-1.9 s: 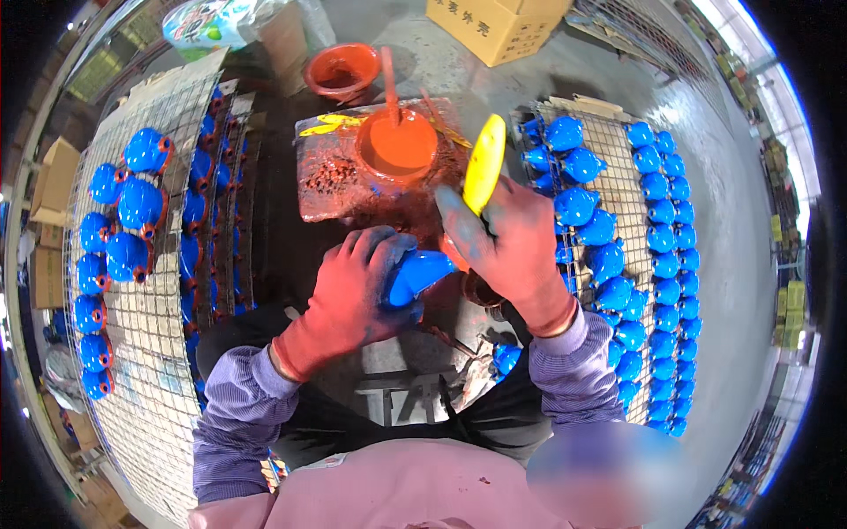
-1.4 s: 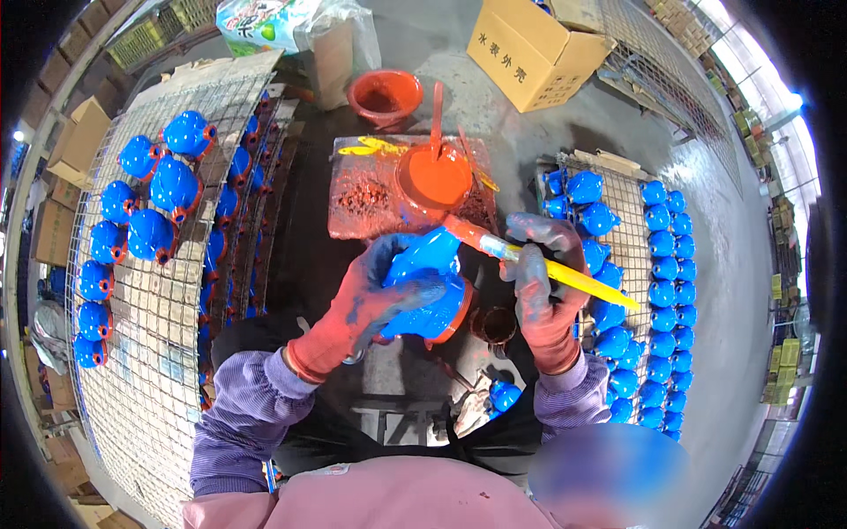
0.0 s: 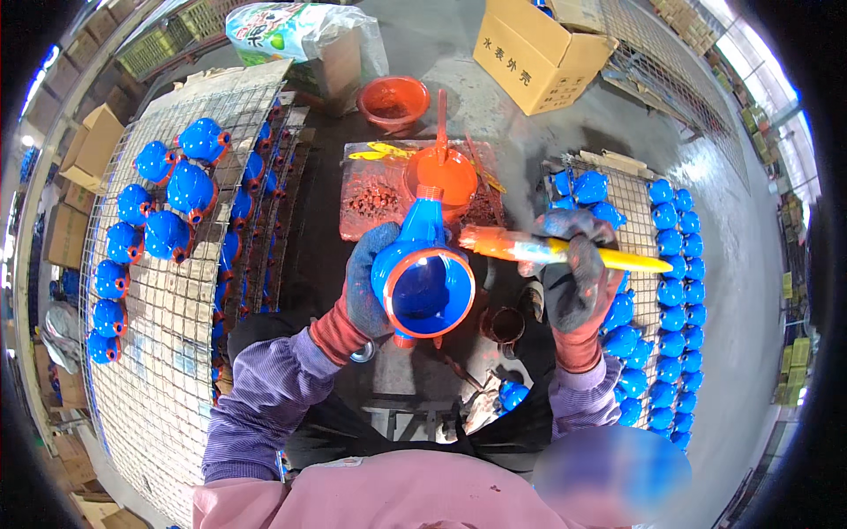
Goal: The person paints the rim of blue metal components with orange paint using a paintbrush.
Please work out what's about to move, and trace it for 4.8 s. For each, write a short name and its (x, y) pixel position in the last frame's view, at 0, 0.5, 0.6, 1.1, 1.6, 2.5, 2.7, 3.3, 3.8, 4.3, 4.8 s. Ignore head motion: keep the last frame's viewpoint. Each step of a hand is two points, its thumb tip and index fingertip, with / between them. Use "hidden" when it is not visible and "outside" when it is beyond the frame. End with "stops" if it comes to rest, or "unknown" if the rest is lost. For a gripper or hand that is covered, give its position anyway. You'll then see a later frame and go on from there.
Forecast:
yellow-handled paintbrush: (556, 251) (534, 269) (528, 270) (486, 278) (472, 322) (486, 253) (564, 234) (598, 213) (563, 195) (635, 194) (564, 263)
blue metal meter housing: (422, 274) (402, 240) (396, 228) (365, 177) (308, 150) (113, 382) (108, 381) (102, 386) stops
blue metal meter housing: (589, 188) (589, 188) (589, 188) (589, 188) (589, 188) (589, 188) (589, 188) (589, 188) (589, 193) (522, 195) (340, 266)
left hand: (388, 228)/(439, 237) (345, 200)/(396, 188) (336, 192)/(388, 180) (309, 162)/(351, 147) (261, 164)/(296, 138) (114, 380)/(100, 385) (95, 376)/(86, 365) (437, 242)/(446, 180) (395, 229)/(391, 191) (448, 221)/(484, 215) (295, 320)/(342, 166)
right hand: (570, 251)/(566, 233) (529, 264)/(534, 249) (530, 263)/(532, 251) (479, 278)/(478, 256) (460, 315)/(461, 296) (462, 262)/(470, 236) (548, 257)/(556, 206) (586, 231)/(587, 210) (562, 208)/(558, 203) (609, 218)/(616, 194) (531, 278)/(533, 241)

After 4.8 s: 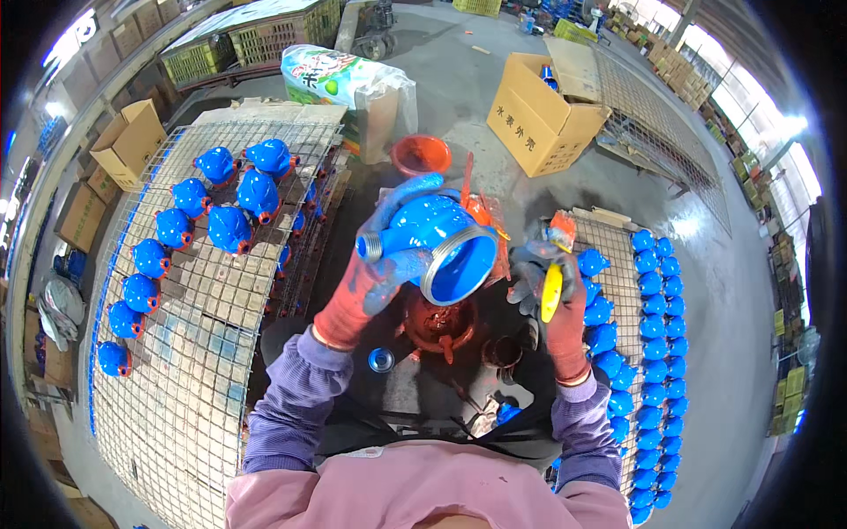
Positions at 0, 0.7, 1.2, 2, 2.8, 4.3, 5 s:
yellow-handled paintbrush: (556, 267) (482, 302) (382, 351) (515, 287) (534, 245) (476, 277) (380, 351)
blue metal meter housing: (434, 245) (336, 169) (295, 182) (342, 202) (376, 220) (348, 216) (320, 189)
blue spray paint can: (381, 360) (381, 360) (377, 363) (435, 303) (445, 243) (425, 316) (371, 366)
left hand: (426, 256)/(433, 191) (283, 189)/(314, 158) (269, 197)/(287, 150) (318, 196)/(381, 172) (400, 217)/(421, 187) (384, 211)/(399, 180) (281, 186)/(340, 158)
right hand: (535, 277)/(536, 253) (482, 316)/(467, 293) (392, 379)/(372, 355) (464, 323)/(497, 274) (470, 242)/(539, 192) (422, 306)/(460, 251) (383, 377)/(373, 355)

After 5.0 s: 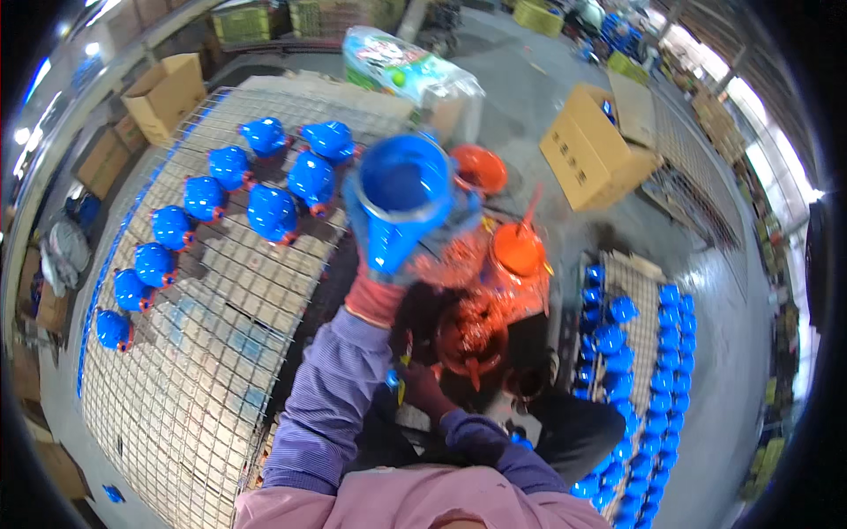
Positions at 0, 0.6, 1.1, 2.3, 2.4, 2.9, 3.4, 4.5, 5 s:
yellow-handled paintbrush: (404, 364) (568, 275) (536, 263) (621, 308) (621, 308) (648, 333) (624, 369) (600, 371) (593, 354)
blue metal meter housing: (401, 196) (450, 195) (436, 186) (539, 326) (545, 347) (539, 365) (542, 298) (533, 301) (525, 310)
left hand: (354, 181)/(429, 165) (401, 180)/(448, 171) (419, 195)/(417, 178) (532, 377)/(540, 291) (539, 382)/(550, 306) (526, 378)/(544, 323) (550, 345)/(529, 261) (540, 332)/(521, 284) (497, 268)/(535, 292)
right hand: (401, 391)/(396, 367) (564, 276)/(567, 267) (524, 264)/(531, 259) (624, 295)/(613, 298) (618, 297)/(609, 295) (638, 331)/(635, 319) (611, 370)/(619, 355) (578, 374)/(597, 348) (568, 370)/(595, 344)

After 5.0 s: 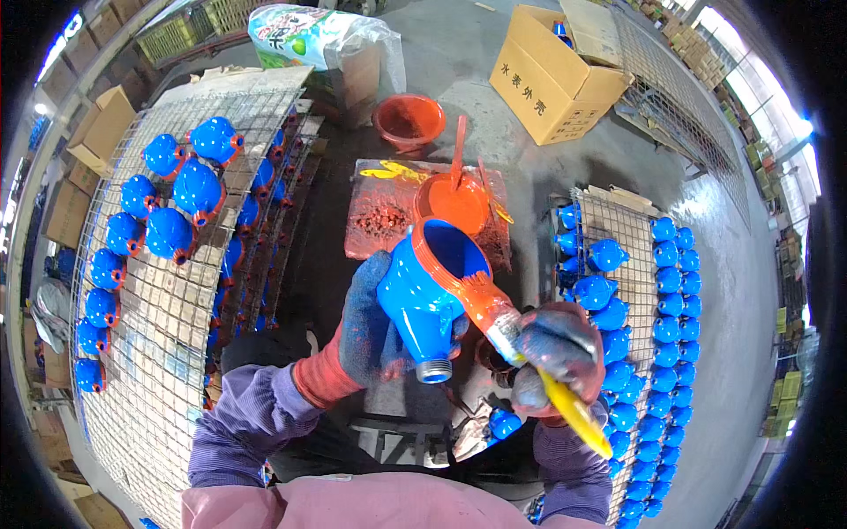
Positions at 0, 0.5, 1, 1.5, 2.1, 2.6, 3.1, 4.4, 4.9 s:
yellow-handled paintbrush: (529, 357) (570, 264) (521, 275) (527, 331) (540, 289) (565, 267) (573, 263) (553, 299) (533, 289)
blue metal meter housing: (430, 294) (405, 298) (450, 353) (445, 324) (427, 330) (416, 274) (423, 316) (443, 326) (428, 370)
left hand: (373, 245)/(449, 264) (391, 276)/(459, 297) (434, 384)/(462, 305) (441, 364)/(443, 281) (393, 282)/(460, 299) (322, 229)/(422, 236) (396, 307)/(423, 277) (446, 341)/(447, 286) (399, 335)/(469, 317)
right hand: (496, 377)/(526, 346) (599, 270)/(578, 242) (508, 273)/(517, 281) (490, 335)/(497, 311) (547, 289)/(550, 271) (578, 262)/(556, 246) (568, 259)/(558, 248) (545, 298)/(557, 273) (554, 295)/(535, 269)

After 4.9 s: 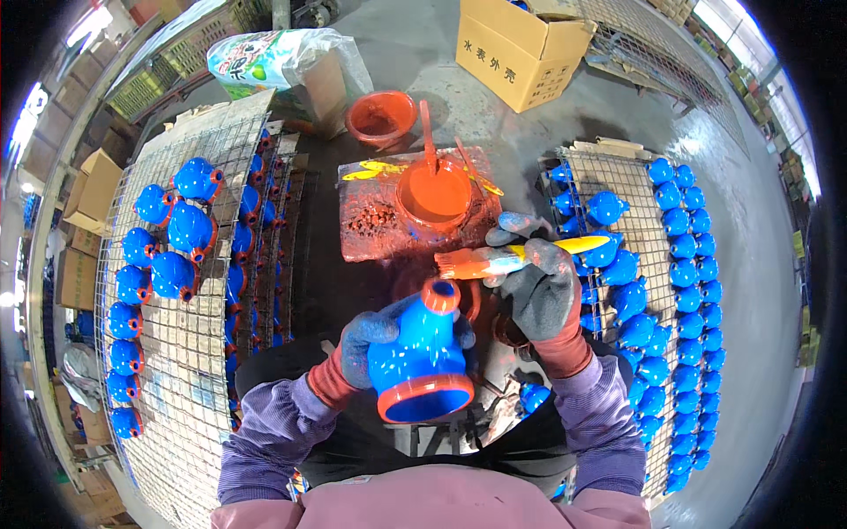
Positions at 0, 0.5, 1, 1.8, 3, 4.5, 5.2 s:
yellow-handled paintbrush: (519, 257) (556, 284) (544, 258) (466, 317) (553, 307) (609, 203) (452, 190)
blue metal meter housing: (422, 357) (428, 339) (413, 284) (330, 212) (162, 322) (163, 330) (163, 330)
blue metal meter housing: (606, 208) (606, 208) (606, 208) (606, 208) (606, 208) (556, 232) (210, 222)
left hand: (385, 326)/(458, 297) (408, 319)/(461, 288) (364, 245)/(420, 242) (279, 207)/(315, 178) (171, 319)/(141, 307) (466, 286)/(461, 238) (162, 250)/(224, 179)
right hand: (540, 259)/(517, 236) (566, 274)/(567, 255) (552, 254)/(546, 232) (477, 333)/(474, 282) (536, 316)/(546, 282) (591, 223)/(591, 206) (458, 200)/(443, 166)

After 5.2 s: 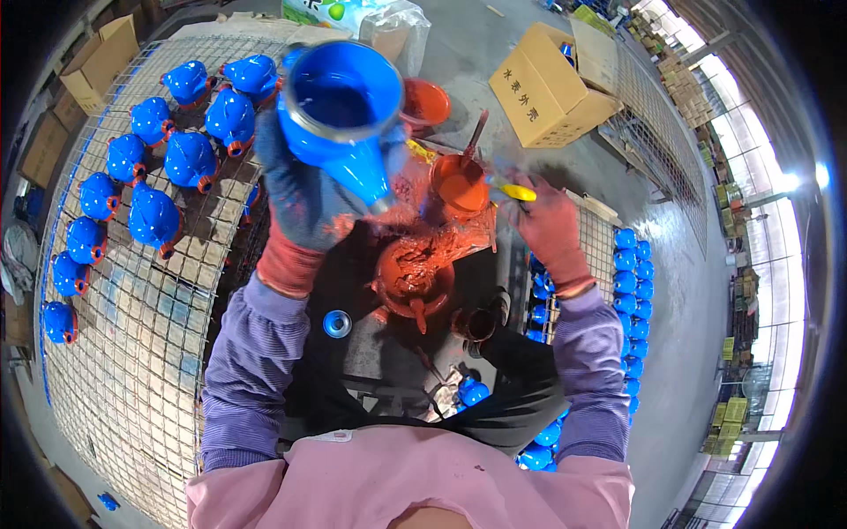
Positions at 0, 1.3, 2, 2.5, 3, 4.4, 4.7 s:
yellow-handled paintbrush: (506, 189) (506, 212) (573, 246) (604, 267) (567, 324) (553, 246) (527, 247)
blue metal meter housing: (339, 116) (376, 147) (478, 295) (477, 314) (477, 254) (463, 282) (457, 307)
left hand: (254, 116)/(371, 88) (348, 149)/(368, 138) (477, 329)/(497, 246) (469, 328)/(491, 262) (490, 307)/(479, 207) (470, 318)/(473, 242) (449, 335)/(478, 267)
right hand: (507, 198)/(507, 169) (507, 217)/(507, 204) (577, 236)/(565, 233) (586, 262)/(585, 254) (540, 327)/(566, 306) (547, 239)/(537, 237) (513, 247)/(521, 265)

